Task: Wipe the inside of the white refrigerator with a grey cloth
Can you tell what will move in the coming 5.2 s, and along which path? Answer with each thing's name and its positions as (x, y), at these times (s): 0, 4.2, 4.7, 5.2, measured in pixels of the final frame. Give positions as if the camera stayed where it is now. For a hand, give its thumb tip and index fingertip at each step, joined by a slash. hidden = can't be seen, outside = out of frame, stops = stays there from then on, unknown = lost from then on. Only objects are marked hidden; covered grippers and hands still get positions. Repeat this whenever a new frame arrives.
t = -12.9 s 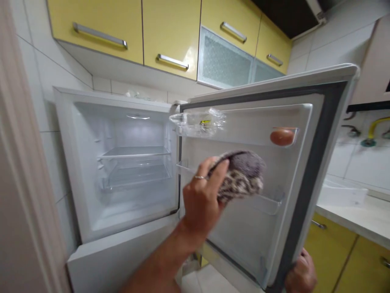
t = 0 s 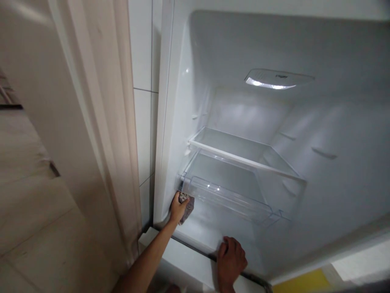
grey patterned cloth: (186, 206) hidden hidden (225, 221)

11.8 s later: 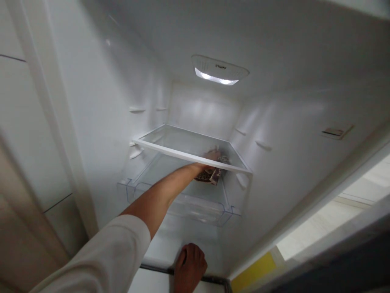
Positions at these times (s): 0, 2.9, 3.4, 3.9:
grey patterned cloth: (213, 167) (174, 166) (138, 182) outside
left hand: (221, 163)/(220, 158) (173, 147)/(172, 148) (117, 172)/(115, 169) unknown

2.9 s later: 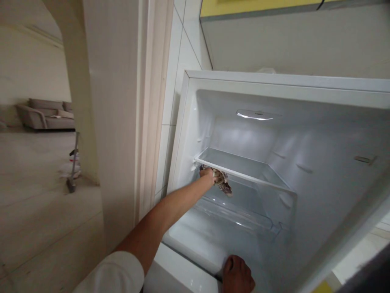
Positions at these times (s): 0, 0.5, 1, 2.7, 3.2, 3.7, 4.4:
grey patterned cloth: (218, 179) (207, 183) (183, 184) (210, 153) (223, 150) (249, 155) (262, 178)
left hand: (219, 164)/(216, 165) (196, 175)/(194, 174) (176, 174)/(171, 167) (226, 159)/(216, 148) (233, 154)/(225, 150) (259, 162)/(255, 159) (280, 184)/(270, 179)

